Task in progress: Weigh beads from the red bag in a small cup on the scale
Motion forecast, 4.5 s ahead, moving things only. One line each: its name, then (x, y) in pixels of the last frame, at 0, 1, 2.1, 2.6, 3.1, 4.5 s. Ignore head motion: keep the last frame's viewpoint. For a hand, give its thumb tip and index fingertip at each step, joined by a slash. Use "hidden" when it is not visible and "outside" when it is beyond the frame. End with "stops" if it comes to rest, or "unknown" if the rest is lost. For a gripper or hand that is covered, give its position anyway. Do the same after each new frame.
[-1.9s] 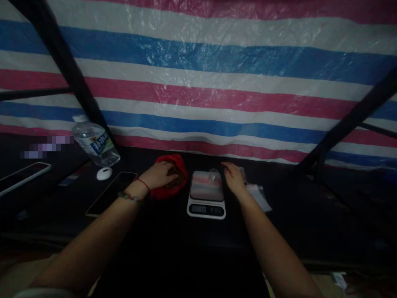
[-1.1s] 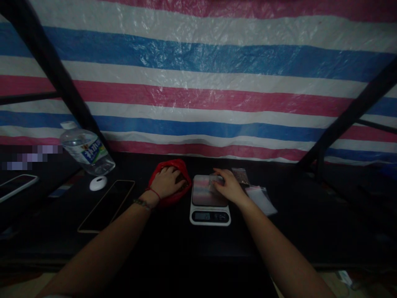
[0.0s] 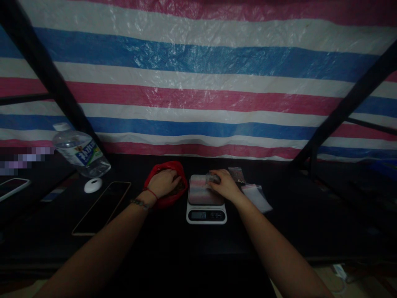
left hand: (182, 177)/(177, 180) (181, 179)/(177, 180) (167, 187)/(173, 185) (173, 182)/(174, 182) (173, 192)/(180, 182) (209, 178)/(212, 178)

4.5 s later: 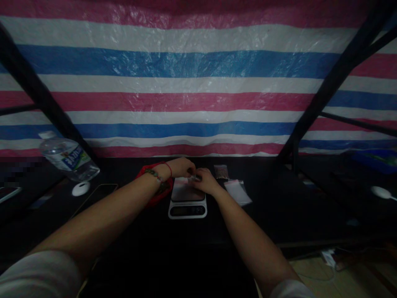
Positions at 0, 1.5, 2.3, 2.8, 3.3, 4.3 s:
right hand: (190, 183)/(190, 176) (203, 165)/(200, 166) (202, 166)/(199, 168) stops

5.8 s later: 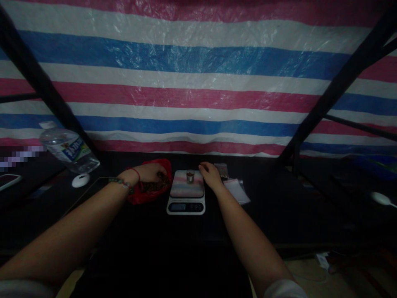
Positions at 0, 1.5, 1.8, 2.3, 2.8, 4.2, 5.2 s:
right hand: (200, 166)/(199, 165) (199, 168)/(199, 165) (199, 168)/(199, 165) (199, 168)/(199, 165) (199, 168)/(199, 165) (199, 168)/(199, 165) (189, 180)/(187, 173)

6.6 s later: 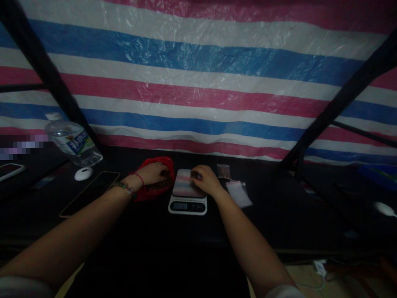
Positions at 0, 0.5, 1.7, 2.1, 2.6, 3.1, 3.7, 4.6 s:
left hand: (165, 178)/(169, 176) (167, 182)/(170, 175) (163, 175)/(166, 175) (161, 174)/(164, 174) (175, 171)/(179, 170) (195, 173)/(198, 176) (195, 167)/(201, 170) (176, 177)/(179, 179)
right hand: (192, 180)/(191, 174) (196, 173)/(198, 159) (209, 167)/(208, 171) stops

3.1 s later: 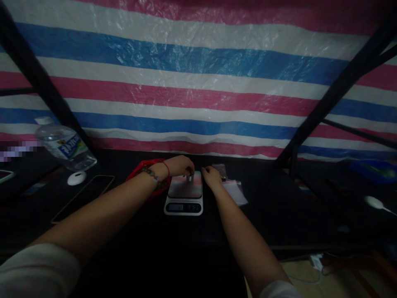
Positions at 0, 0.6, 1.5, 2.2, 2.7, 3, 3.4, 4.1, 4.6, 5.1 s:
left hand: (190, 174)/(194, 176) (190, 168)/(197, 171) (171, 179)/(175, 180) (168, 184)/(170, 184) (184, 178)/(185, 178) (185, 179)/(186, 179) (183, 180)/(184, 180) (191, 172)/(194, 174) (193, 173)/(194, 175) (194, 178)/(197, 167)

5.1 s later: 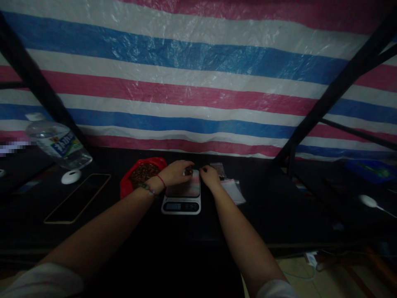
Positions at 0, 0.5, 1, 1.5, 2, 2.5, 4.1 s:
left hand: (192, 177)/(195, 165) (189, 179)/(190, 172) (151, 173)/(152, 175) (152, 177)/(155, 180) (159, 162)/(165, 163) (184, 170)/(189, 172) (151, 179)/(153, 182)

